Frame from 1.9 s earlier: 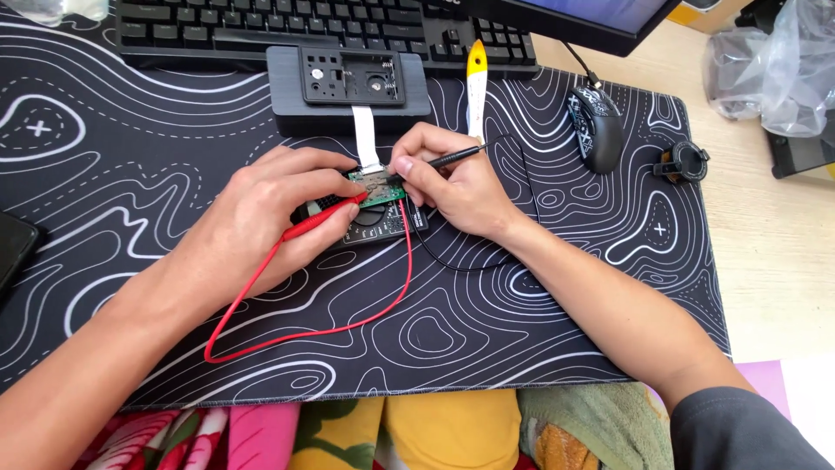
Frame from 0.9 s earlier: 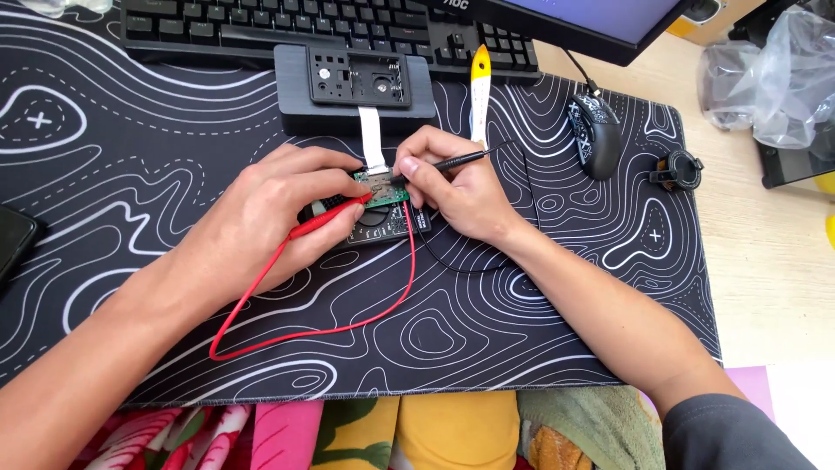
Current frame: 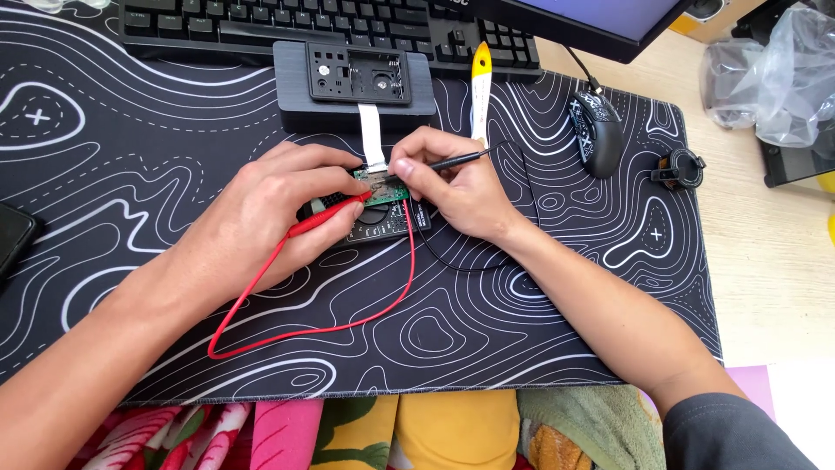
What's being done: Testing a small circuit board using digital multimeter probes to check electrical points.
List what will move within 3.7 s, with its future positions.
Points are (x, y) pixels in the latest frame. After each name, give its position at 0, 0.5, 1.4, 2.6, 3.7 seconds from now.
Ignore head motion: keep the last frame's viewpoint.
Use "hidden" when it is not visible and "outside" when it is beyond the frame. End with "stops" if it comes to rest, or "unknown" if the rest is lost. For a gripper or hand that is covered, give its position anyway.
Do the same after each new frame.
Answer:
black multimeter probe: (444, 163) (443, 166) (440, 178) (442, 185) (446, 179)

